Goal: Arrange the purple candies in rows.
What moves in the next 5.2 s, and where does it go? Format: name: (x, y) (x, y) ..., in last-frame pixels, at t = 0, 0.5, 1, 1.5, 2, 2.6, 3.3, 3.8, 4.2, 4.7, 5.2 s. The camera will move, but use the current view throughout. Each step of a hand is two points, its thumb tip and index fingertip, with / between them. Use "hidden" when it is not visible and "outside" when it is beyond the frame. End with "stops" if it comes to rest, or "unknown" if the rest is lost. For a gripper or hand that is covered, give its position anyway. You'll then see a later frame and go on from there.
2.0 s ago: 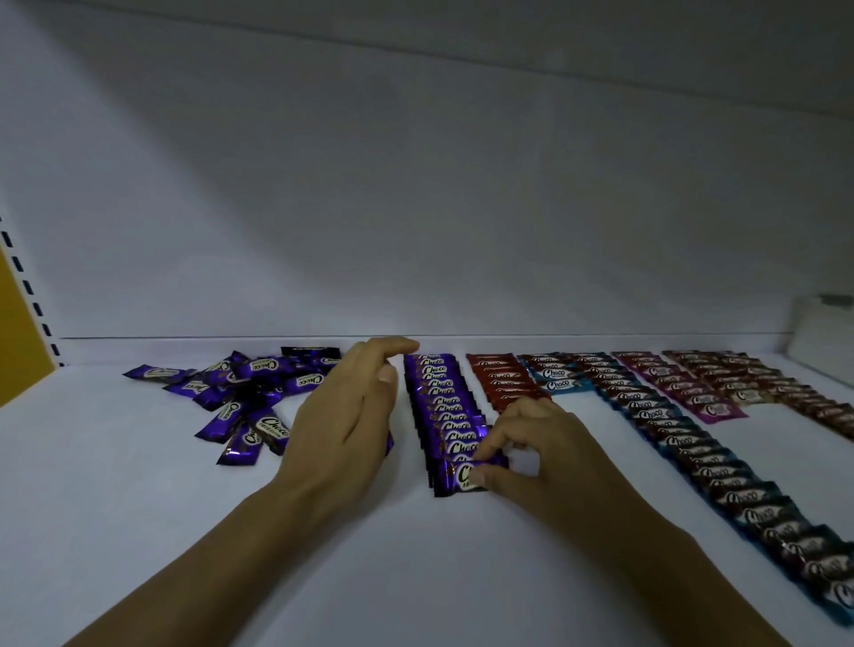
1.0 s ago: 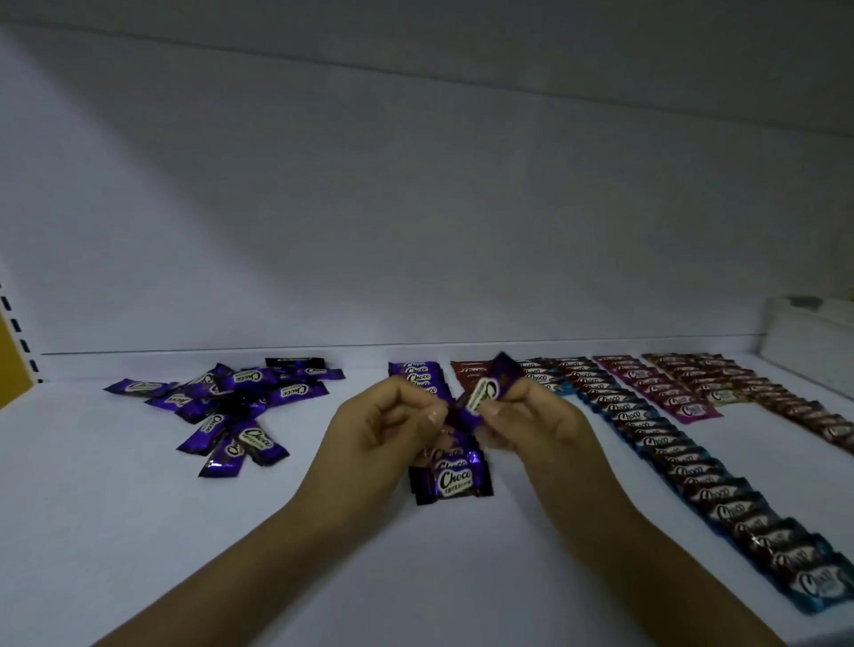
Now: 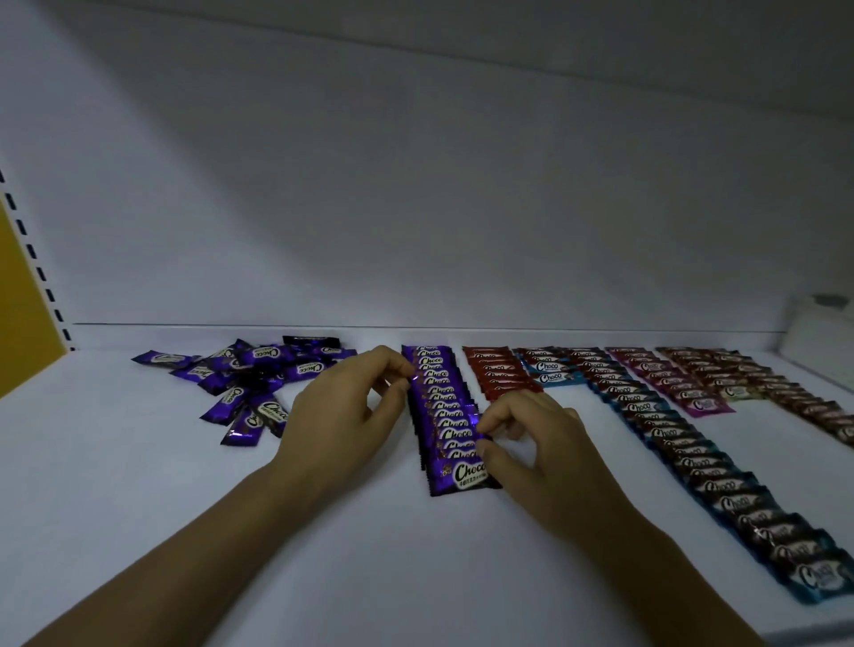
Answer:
bunch of purple candies: (256, 376) (238, 370) (249, 374) (248, 388) (217, 359) (223, 371) (272, 422) (316, 448) (324, 454) (324, 446) (326, 441)
purple Choco candy: hidden hidden hidden hidden hidden (296, 315) (402, 407) (502, 490) (489, 543) (464, 498) (466, 491)
left hand: (400, 379)/(414, 374) (278, 368)/(242, 333) (284, 364)/(243, 327) (307, 411)/(291, 332) (231, 334)/(244, 315) (296, 321)/(316, 333) (341, 376)/(348, 376) (358, 415)/(363, 420) (357, 417)/(366, 422) (357, 416)/(371, 413) (378, 406)/(391, 403)
right hand: (469, 444)/(479, 435) (318, 350)/(313, 344) (310, 331)/(309, 339) (272, 362)/(270, 374) (303, 362)/(299, 349) (306, 321)/(306, 340) (417, 419)/(424, 389) (493, 489)/(474, 465) (490, 542)/(480, 515) (463, 497)/(466, 475) (461, 484)/(463, 455)

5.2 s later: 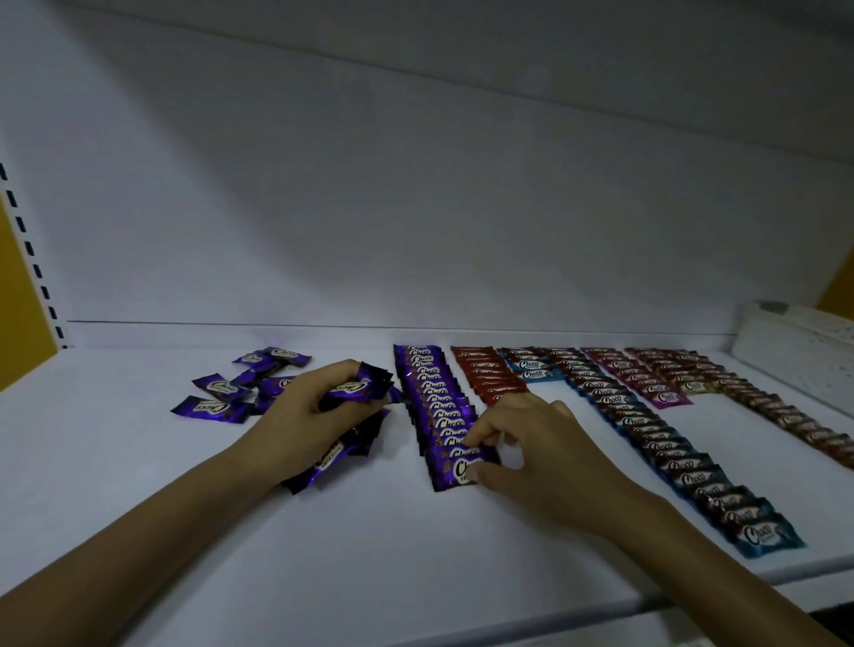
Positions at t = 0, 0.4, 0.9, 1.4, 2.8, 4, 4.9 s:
bunch of purple candies: (347, 420) (331, 409) (331, 411) (348, 429) (343, 421) (346, 433) (346, 433)
purple Choco candy: hidden (379, 371) (407, 382) (477, 494) (464, 479) (464, 479) hidden
purple Choco candy: hidden hidden hidden hidden (430, 406) (431, 518) (420, 518)
left hand: (381, 396)/(394, 393) (364, 368)/(383, 373) (361, 373)/(379, 379) (377, 399)/(390, 398) (369, 377)/(388, 391) (377, 397)/(400, 393) (380, 393)/(398, 392)
right hand: (458, 466)/(458, 441) (393, 372)/(389, 372) (407, 384)/(406, 376) (471, 494)/(472, 475) (430, 430)/(466, 406) (427, 533)/(446, 499) (397, 530)/(420, 483)

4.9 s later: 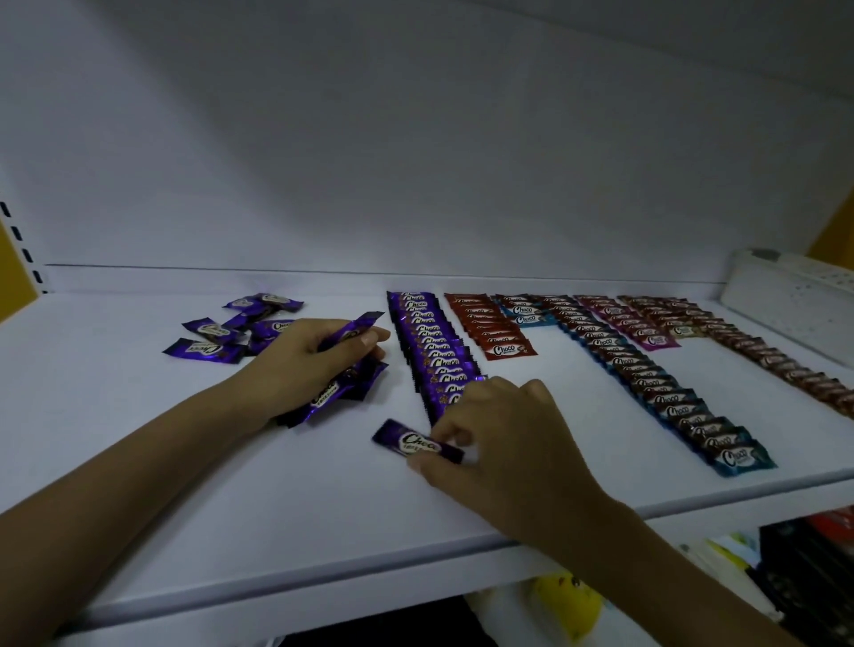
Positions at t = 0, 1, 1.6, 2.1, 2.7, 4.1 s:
bunch of purple candies: (342, 370) (356, 386) (349, 384) (345, 385) (344, 382) (344, 378)
purple Choco candy: (418, 443) (476, 428) (476, 428) (476, 428) (476, 428) hidden
purple Choco candy: hidden (379, 347) (446, 323) (477, 375) (512, 447) (482, 437)
left hand: (375, 331)/(393, 330) (380, 354)/(409, 337) (379, 370)/(388, 312) (374, 372)/(388, 331) (373, 374)/(387, 334) (374, 371)/(382, 307)
right hand: (395, 455)/(417, 416) (394, 374)/(387, 298) (461, 318)/(443, 311) (481, 387)/(474, 355) (503, 442)/(474, 392) (481, 443)/(475, 398)

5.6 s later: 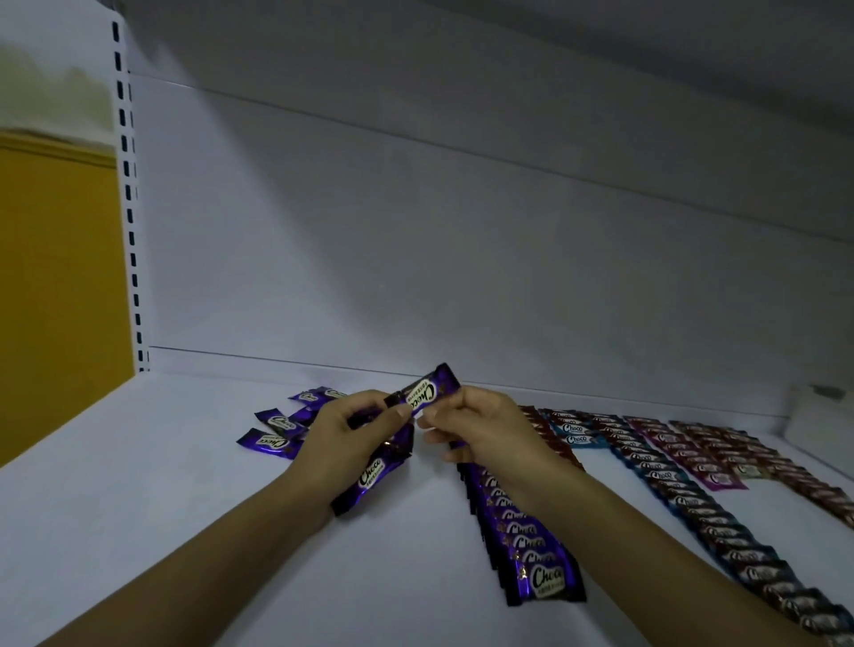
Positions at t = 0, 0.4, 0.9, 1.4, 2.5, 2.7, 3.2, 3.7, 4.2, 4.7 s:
bunch of purple candies: (378, 454) (385, 461) (384, 486) (409, 502) (380, 445) (362, 432) (377, 416) (373, 410) (395, 439) (402, 455)
purple Choco candy: (424, 392) (436, 382) (479, 433) (572, 616) (559, 601) stops
purple Choco candy: hidden hidden hidden hidden (387, 464) (368, 428) (408, 423) (428, 403) (450, 403) (495, 437)
left hand: (407, 404)/(408, 427) (424, 423)/(426, 427) (425, 453)/(438, 445) (453, 474)/(468, 467) (400, 385)/(411, 412) (377, 365)/(394, 395) (393, 391)/(398, 405) (378, 393)/(382, 399) (406, 423)/(412, 429) (413, 436)/(415, 443)
right hand: (423, 407)/(419, 411) (426, 392)/(421, 400) (485, 430)/(474, 425) (577, 602)/(567, 591) (364, 486)/(396, 456) (356, 442)/(369, 427) (408, 417)/(410, 417) (446, 396)/(444, 400) (456, 427)/(461, 391) (487, 433)/(487, 416)

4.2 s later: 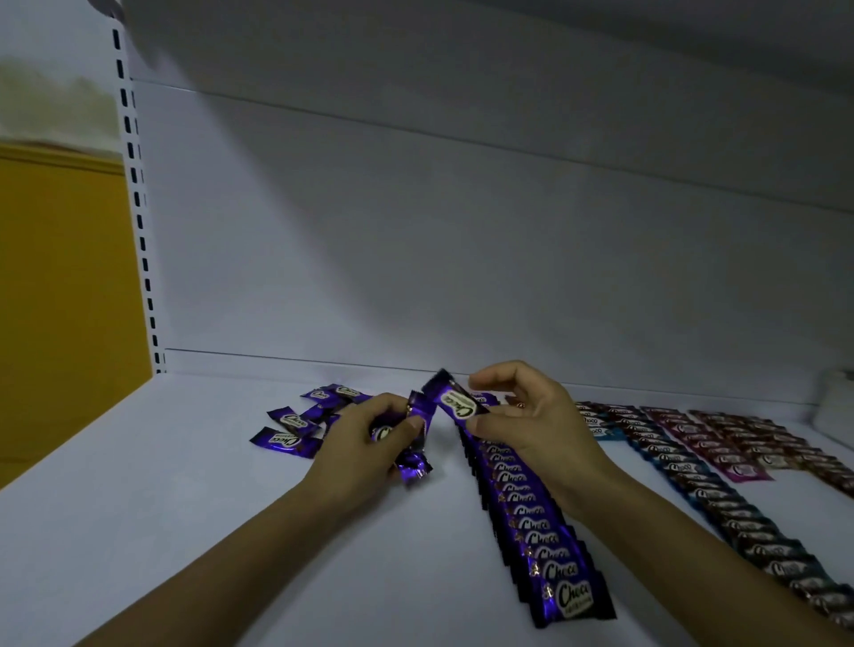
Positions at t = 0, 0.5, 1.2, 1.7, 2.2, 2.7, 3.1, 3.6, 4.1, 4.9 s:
bunch of purple candies: (404, 436) (412, 452) (431, 469) (428, 465) (428, 467) (431, 467) (423, 465) (417, 462) (424, 469) (431, 462)
purple Choco candy: (456, 400) (503, 433) (608, 645) (589, 633) (589, 630) (591, 622) (591, 622) (591, 622) (591, 622) hidden
purple Choco candy: hidden hidden hidden hidden hidden (442, 443) (490, 426) (490, 445) outside (597, 646)
left hand: (415, 419)/(421, 426) (422, 432)/(425, 439) (445, 454)/(455, 457) (441, 448)/(448, 452) (440, 452)/(451, 455) (457, 460)/(468, 416) (447, 449)/(463, 423) (441, 449)/(455, 424) (449, 462)/(463, 435) (446, 445)/(464, 417)
right hand: (464, 423)/(468, 387) (496, 428)/(495, 412) (607, 635)/(595, 610) (575, 616)/(558, 578) (579, 615)/(588, 587) (448, 440)/(458, 440) (495, 403)/(495, 416) (496, 449)/(491, 441) outside/(610, 628) (542, 507)/(538, 491)

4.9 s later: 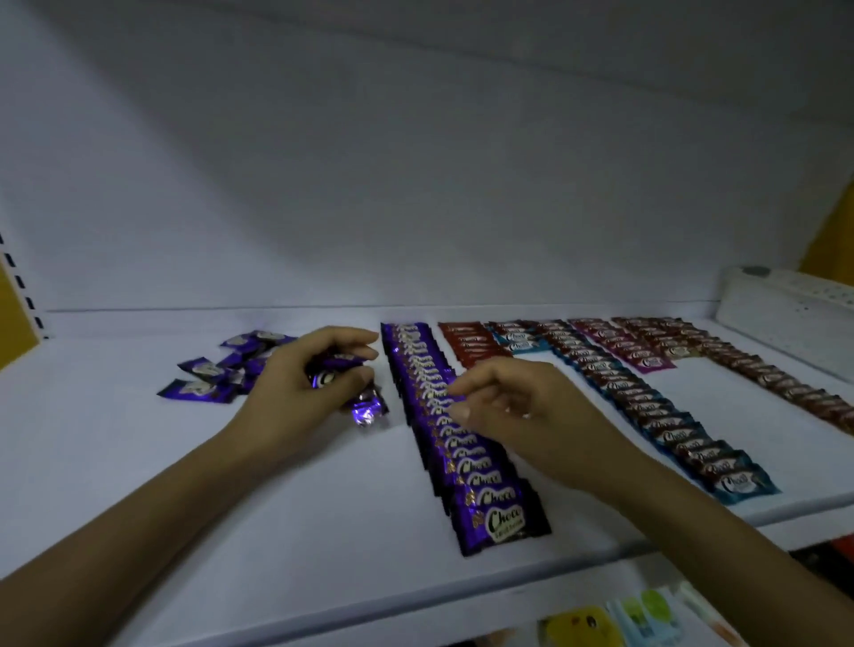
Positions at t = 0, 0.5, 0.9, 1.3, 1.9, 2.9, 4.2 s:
bunch of purple candies: (347, 387) (295, 351) (318, 377) (315, 374) (289, 352) (244, 345) (266, 347)
purple Choco candy: hidden (364, 350) (369, 350) (354, 356) (372, 326) (334, 324) (321, 316)
purple Choco candy: hidden hidden hidden hidden (295, 341) (275, 320) (335, 356)
left hand: (363, 369)/(375, 339) (315, 337)/(329, 321) (344, 330)/(365, 361) (342, 343)/(357, 349) (312, 339)/(299, 341) (264, 315)/(262, 321) (264, 330)/(263, 301)
right hand: (450, 410)/(447, 397) (378, 366)/(373, 352) (376, 360)/(367, 349) (362, 356)/(353, 346) (381, 326)/(377, 320) (346, 321)/(337, 328) (336, 353)/(335, 352)

